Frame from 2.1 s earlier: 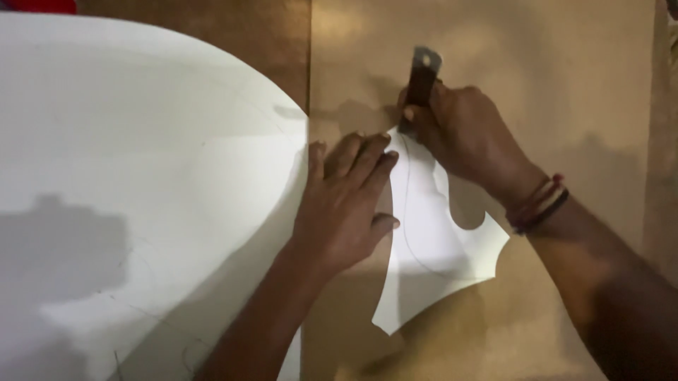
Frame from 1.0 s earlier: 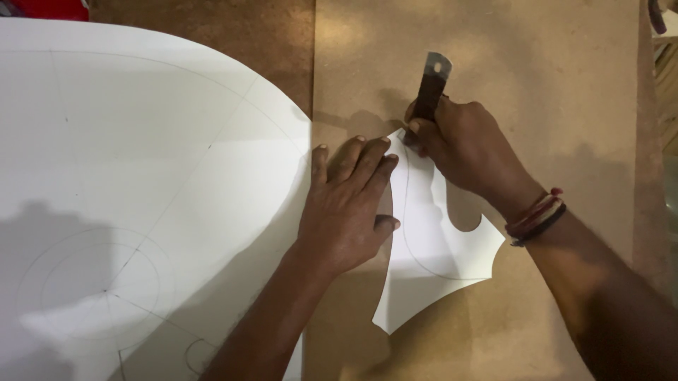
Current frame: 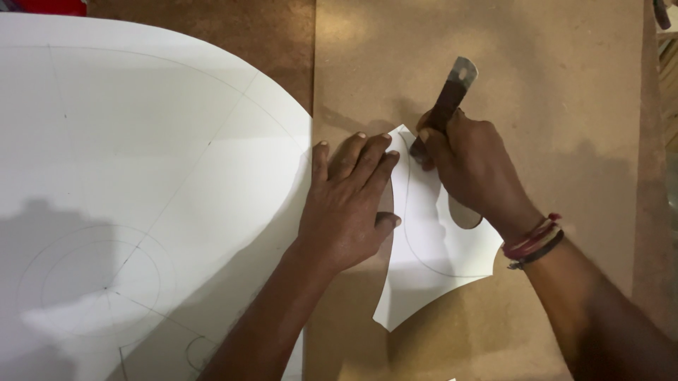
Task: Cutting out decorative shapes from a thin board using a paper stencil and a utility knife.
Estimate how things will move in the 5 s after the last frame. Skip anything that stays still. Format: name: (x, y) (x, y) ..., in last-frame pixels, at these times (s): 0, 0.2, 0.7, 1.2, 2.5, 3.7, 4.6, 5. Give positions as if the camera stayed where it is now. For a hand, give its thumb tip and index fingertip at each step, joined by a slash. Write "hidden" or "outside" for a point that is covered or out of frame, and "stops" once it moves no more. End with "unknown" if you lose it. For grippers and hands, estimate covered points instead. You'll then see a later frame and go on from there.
flat metal knife with dark grip: (445, 105) (447, 109) (451, 119) (454, 128) (453, 158) (443, 180) (433, 200) (432, 202)
white curved decorative board piece: (432, 234) (432, 234) (430, 232) (428, 231) (420, 227) (412, 224) (408, 219) (404, 217)
left hand: (394, 223)/(390, 156) (394, 223)/(390, 156) (395, 223)/(389, 155) (395, 223)/(389, 153) (392, 219)/(387, 151) (389, 216)/(380, 149) stops
right hand: (423, 128)/(423, 136) (426, 133)/(423, 140) (429, 140)/(425, 146) (430, 147)/(426, 151) (425, 177)/(424, 178) (417, 198)/(417, 197) (411, 220)/(411, 220) (409, 223)/(407, 221)

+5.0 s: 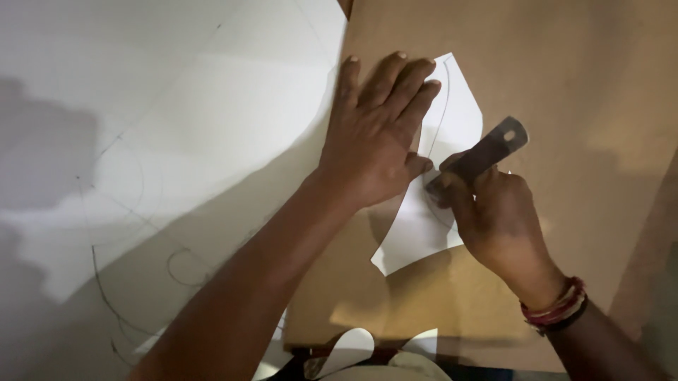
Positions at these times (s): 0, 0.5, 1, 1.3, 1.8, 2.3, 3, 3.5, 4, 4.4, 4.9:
flat metal knife with dark grip: (480, 159) (470, 166) (459, 177) (458, 180) (460, 190) (462, 201) (466, 210) (464, 178) (472, 185) (462, 191) (456, 200)
white curved decorative board piece: (442, 170) (438, 170) (435, 170) (435, 170) (440, 173) (441, 174) (448, 170) (458, 162) (448, 170) stops
left hand: (426, 166)/(429, 85) (424, 169)/(426, 85) (421, 172)/(420, 84) (421, 171)/(418, 84) (420, 173)/(420, 83) (419, 172)/(419, 84) (425, 207)/(417, 127) (381, 214)/(396, 177) (403, 226)/(412, 173) (401, 227)/(417, 177) (400, 225)/(416, 177)
right hand: (448, 178)/(445, 175) (444, 185)/(439, 181) (439, 198)/(447, 201) (441, 199)/(441, 199) (446, 211)/(445, 203) (453, 219)/(452, 214) (459, 223)/(447, 214) (447, 206)/(445, 201) (442, 203)/(440, 195) (436, 205)/(433, 200) (435, 213)/(440, 218)

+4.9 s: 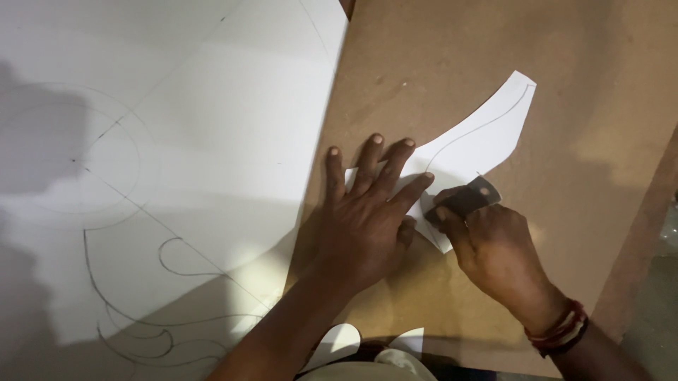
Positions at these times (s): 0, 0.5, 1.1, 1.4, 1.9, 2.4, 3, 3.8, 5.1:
flat metal knife with dark grip: (464, 202) (466, 211) (470, 221) (471, 226) (474, 234) (491, 242) (539, 210) (513, 191) (441, 175)
white curved decorative board piece: (454, 175) (453, 174) (456, 174) (455, 174) (458, 173) (470, 177) (504, 153) (458, 149) (364, 108)
left hand: (406, 225)/(425, 177) (408, 222)/(426, 177) (407, 221)/(429, 176) (405, 220)/(428, 176) (406, 219)/(430, 175) (420, 219)/(438, 172) (427, 204)/(421, 141) (377, 216)/(376, 175) (316, 184)/(296, 146)
right hand: (442, 215)/(446, 219) (449, 225)/(446, 223) (454, 234)/(448, 228) (456, 240)/(449, 235) (457, 247)/(454, 240) (472, 263)/(465, 255) (502, 198)/(496, 187) (480, 183)/(477, 171) (411, 159)/(407, 146)

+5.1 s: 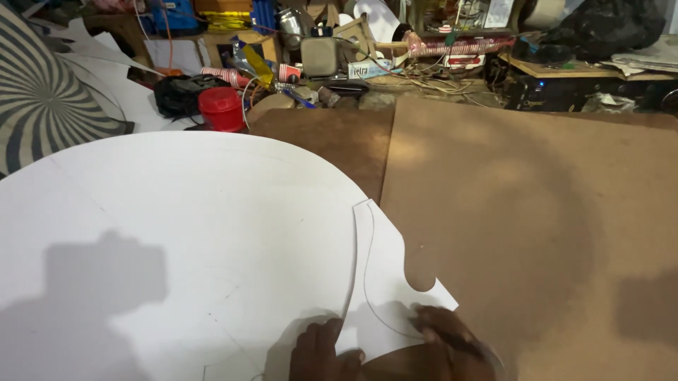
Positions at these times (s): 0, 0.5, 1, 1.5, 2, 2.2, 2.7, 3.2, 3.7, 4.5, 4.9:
flat metal knife with dark grip: (461, 344) (442, 288) (467, 318) (530, 360) (503, 371) (500, 364) (492, 360) (483, 339) (448, 325) (471, 318) (505, 326)
white curved decorative board piece: (390, 288) (379, 287) (397, 285) (411, 330) (450, 316) (450, 304) (443, 308) (443, 306) (434, 303) (437, 301) (449, 293)
left hand: (356, 357)/(338, 320) (359, 334)/(350, 329) (380, 238)/(372, 241) (389, 317)/(379, 281) (425, 326)/(416, 264) (413, 352)/(404, 282) (405, 352)/(414, 300) (403, 351)/(418, 320) (405, 352)/(416, 324) (406, 347)/(416, 318) (421, 302)/(428, 250)
right hand: (432, 329)/(428, 318) (420, 296)/(413, 289) (446, 316)/(443, 311) (499, 360)/(482, 353) (477, 364)/(467, 355) (473, 356)/(463, 345) (469, 354)/(458, 344) (456, 347)/(453, 340) (440, 341)/(439, 334) (453, 346)/(459, 349) (475, 330)/(464, 328)

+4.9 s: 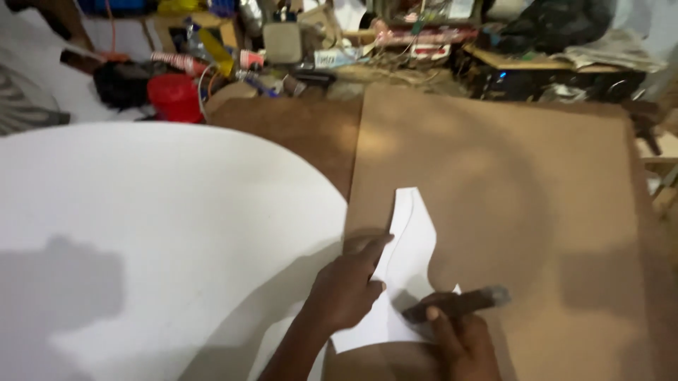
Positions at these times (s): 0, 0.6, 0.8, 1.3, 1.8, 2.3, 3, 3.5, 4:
flat metal knife with dark grip: (459, 305) (452, 306) (514, 334) (534, 338) (515, 312) (514, 310) (489, 299) (490, 301) (506, 307)
white curved decorative board piece: (408, 277) (412, 269) (379, 297) (369, 232) (378, 239) (380, 239) (370, 237) (367, 235) (366, 233)
left hand: (382, 288)/(388, 237) (405, 217)/(403, 201) (403, 241)/(422, 223) (437, 268)/(442, 275) (428, 285)/(441, 280) (448, 303)/(449, 282) (444, 302)/(444, 278) (441, 301)/(442, 277) (438, 295)/(438, 273)
right hand: (432, 311)/(422, 310) (430, 310)/(424, 306) (480, 328)/(471, 320) (499, 335)/(494, 327) (483, 313)/(482, 304) (483, 308)/(483, 301) (470, 306)/(470, 295) (466, 312)/(467, 297) (473, 308)/(472, 298)

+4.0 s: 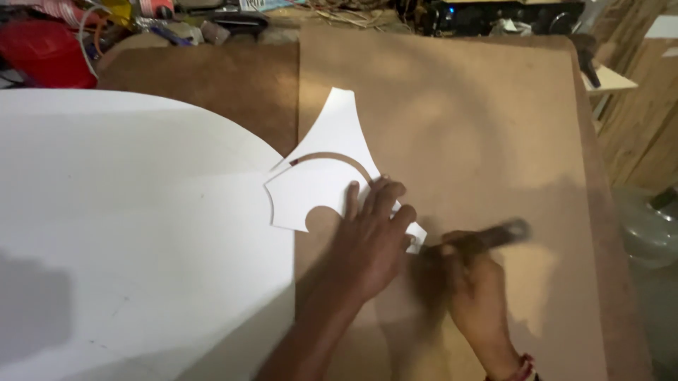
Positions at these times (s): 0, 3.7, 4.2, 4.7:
white curved decorative board piece: (326, 185) (336, 244) (339, 249) (362, 270)
left hand: (410, 240)/(408, 218) (321, 252)/(299, 229) (307, 261)/(306, 261) (321, 277)/(328, 272)

